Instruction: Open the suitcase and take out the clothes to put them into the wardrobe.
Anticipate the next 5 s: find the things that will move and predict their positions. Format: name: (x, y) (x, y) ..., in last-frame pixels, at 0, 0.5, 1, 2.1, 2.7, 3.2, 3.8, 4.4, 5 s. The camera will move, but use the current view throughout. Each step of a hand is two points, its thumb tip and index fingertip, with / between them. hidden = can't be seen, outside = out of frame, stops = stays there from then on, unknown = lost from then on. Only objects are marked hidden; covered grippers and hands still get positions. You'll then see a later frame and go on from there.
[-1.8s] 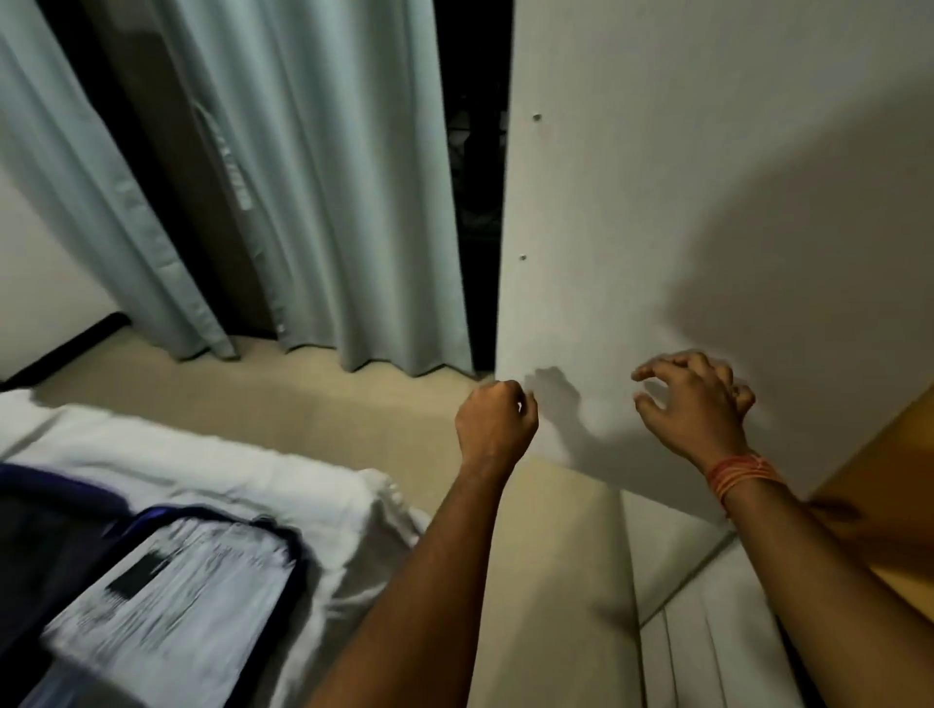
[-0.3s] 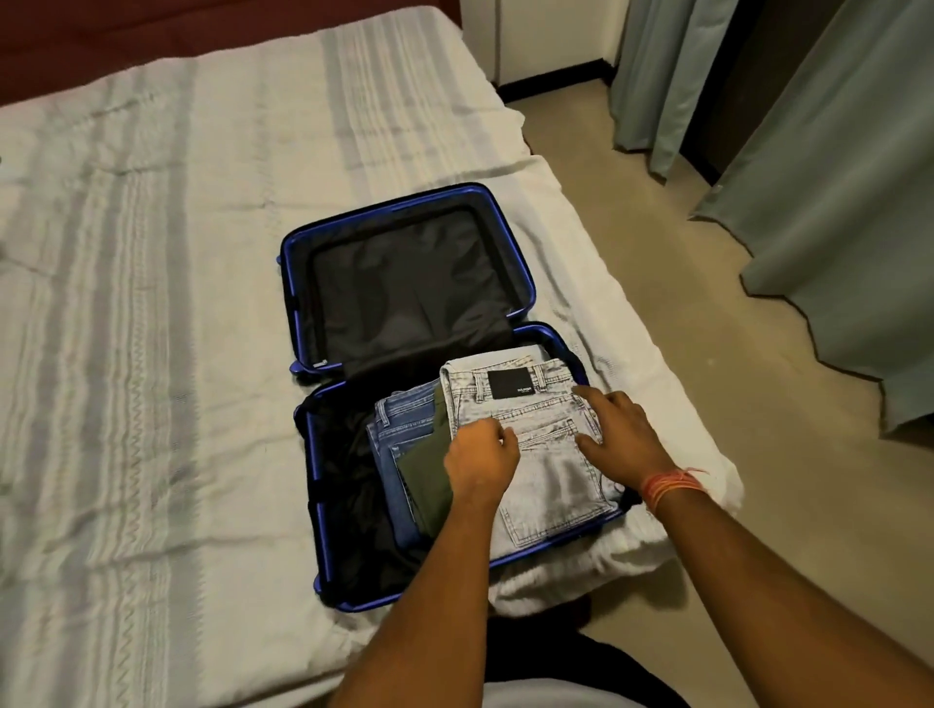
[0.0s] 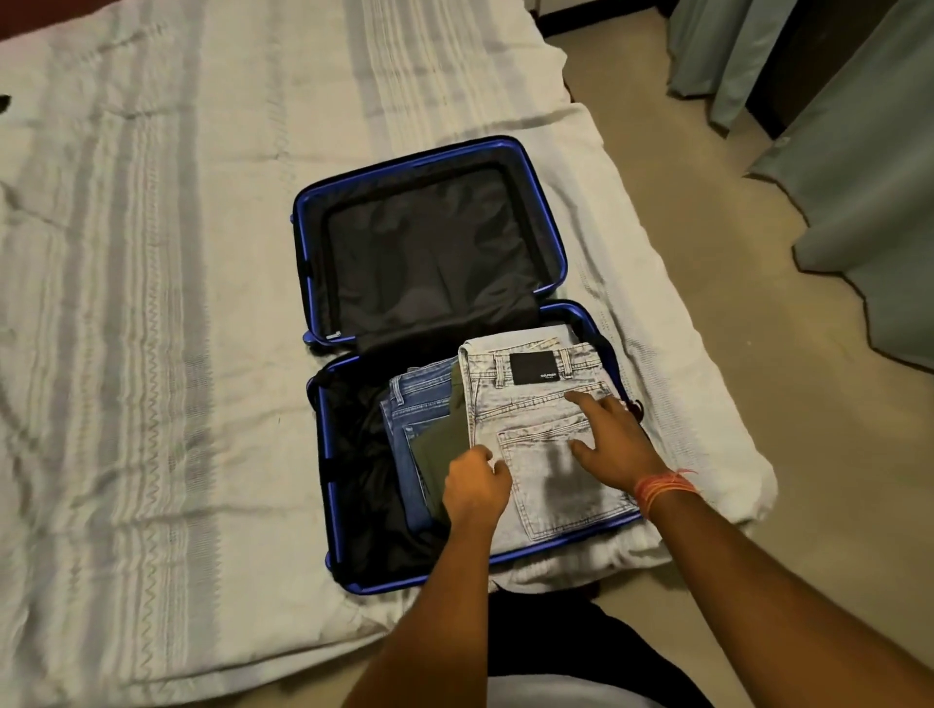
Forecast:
light grey acid-wash jeans: (543, 438) (543, 438) (549, 420) (543, 434) (544, 422) (539, 417) (497, 403) (491, 395) (694, 444)
left hand: (500, 459)/(489, 458) (503, 428)/(463, 430) (520, 439)/(505, 412) (496, 419)/(480, 403) (505, 397)/(467, 375) (505, 396)/(487, 380) (479, 371)/(480, 348) (450, 359)/(424, 298) (681, 413)/(701, 334)
right hand: (573, 440)/(567, 391) (559, 453)/(555, 413) (563, 456)/(560, 410) (535, 380)/(520, 326) (541, 371)/(534, 346) (526, 352)/(535, 310) (533, 370)/(559, 340) (538, 363)/(565, 303) (722, 492)/(821, 424)

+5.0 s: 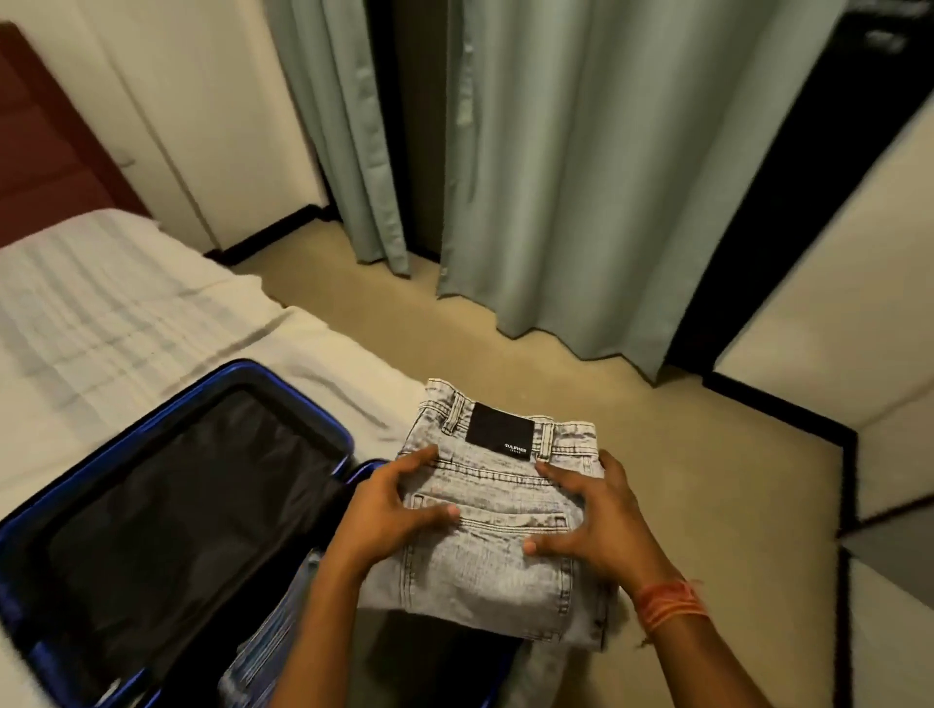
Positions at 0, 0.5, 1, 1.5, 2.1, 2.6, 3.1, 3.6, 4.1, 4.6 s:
light grey acid-wash jeans: (493, 523) outside hidden hidden hidden hidden hidden hidden hidden hidden
left hand: (462, 513)/(441, 446) outside unknown
right hand: (523, 548)/(539, 454) outside unknown

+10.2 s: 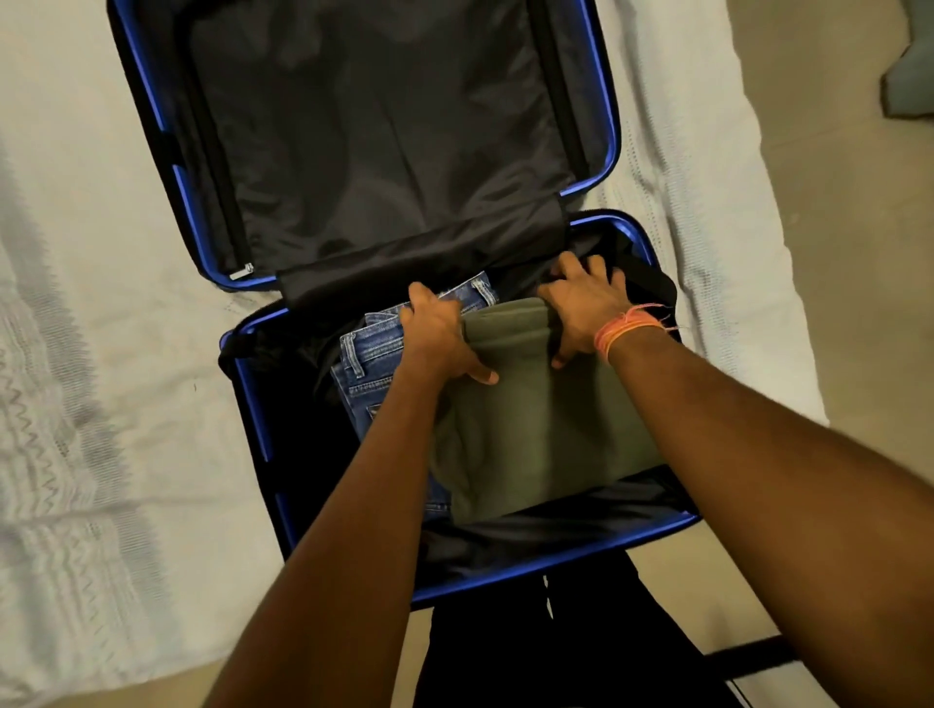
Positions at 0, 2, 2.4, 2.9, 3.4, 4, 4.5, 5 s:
olive green pants: (537, 409) (577, 419) (667, 566) outside outside outside hidden hidden
left hand: (496, 378)/(460, 320) (329, 211)/(476, 303) unknown
right hand: (561, 371)/(543, 306) (787, 332)/(880, 120) outside/(735, 478) outside unknown

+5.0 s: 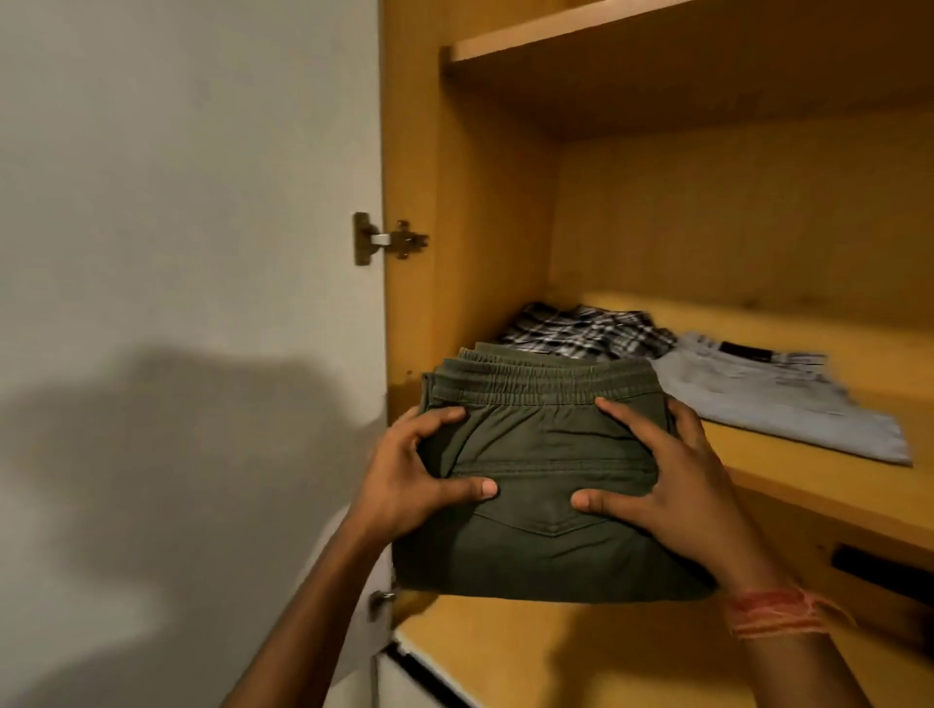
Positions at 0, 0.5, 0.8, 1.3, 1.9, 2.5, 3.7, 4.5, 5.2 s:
olive green pants: (543, 479) (710, 367) (739, 331) (728, 378) (725, 379) (738, 373) (738, 373) hidden hidden
left hand: (497, 495)/(467, 414) (668, 339)/(639, 278) (695, 291)/(677, 262) (688, 357)/(672, 340) (710, 340)/(700, 332) (728, 359)/(715, 352) (641, 358)/(609, 364) (227, 646)/(226, 654) unknown
right hand: (575, 508)/(596, 396) (746, 364)/(768, 290) (774, 302)/(785, 271) (752, 363)/(788, 343) (734, 356)/(760, 354) (715, 366)/(746, 353) (692, 363)/(720, 375) (315, 594)/(306, 559) unknown

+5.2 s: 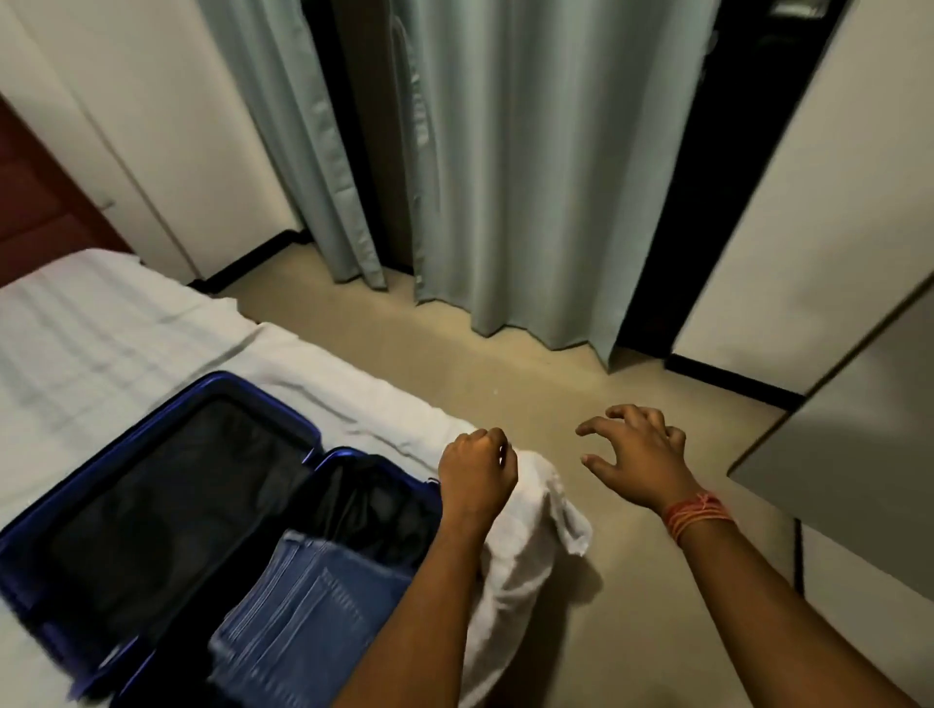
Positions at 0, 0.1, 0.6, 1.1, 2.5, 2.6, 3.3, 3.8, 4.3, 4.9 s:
blue denim jeans: (304, 620) (304, 620) (304, 620) (304, 620) (307, 623) (307, 624) (313, 616) (339, 581) (411, 507) (756, 382)
left hand: (502, 453)/(497, 465) (463, 464)/(458, 479) (344, 546)/(344, 567) (306, 591)/(299, 604) (299, 640)/(248, 705) (297, 639)/(240, 707) (294, 648)/(251, 648) (325, 604)/(305, 594) (383, 499)/(347, 482) (702, 361)/(691, 319)
right hand: (581, 447)/(576, 420) (537, 453)/(530, 427) (409, 507)/(390, 480) (372, 548)/(351, 533) (328, 605)/(325, 535) (329, 604)/(324, 535) (332, 589)/(303, 556) (320, 627)/(319, 615) (447, 492)/(422, 456) (828, 421)/(868, 353)

